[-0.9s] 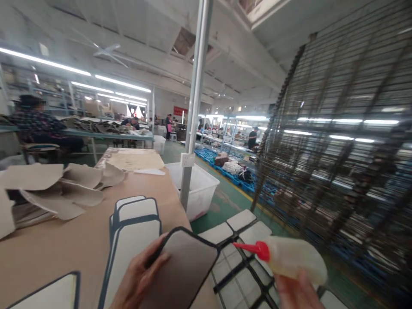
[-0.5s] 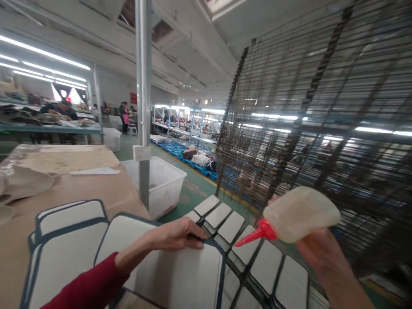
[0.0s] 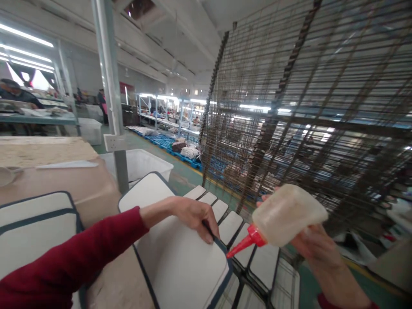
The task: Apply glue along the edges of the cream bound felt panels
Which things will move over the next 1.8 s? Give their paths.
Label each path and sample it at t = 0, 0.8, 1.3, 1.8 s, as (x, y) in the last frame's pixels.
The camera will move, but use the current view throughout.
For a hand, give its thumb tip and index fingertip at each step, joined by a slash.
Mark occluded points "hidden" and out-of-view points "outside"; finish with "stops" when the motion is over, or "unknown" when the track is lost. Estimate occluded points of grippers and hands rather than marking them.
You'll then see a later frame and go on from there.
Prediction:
glue squeeze bottle with red nozzle: (285, 216) (297, 216) (282, 222) (269, 221)
cream felt panel with dark binding: (175, 253) (173, 280) (158, 288) (149, 294)
left hand: (217, 254)/(221, 254) (215, 278)/(224, 276) (201, 275)/(214, 275) (193, 279)/(208, 281)
right hand: (302, 223)/(284, 194) (322, 228)/(290, 189) (301, 235)/(272, 191) (285, 228)/(265, 194)

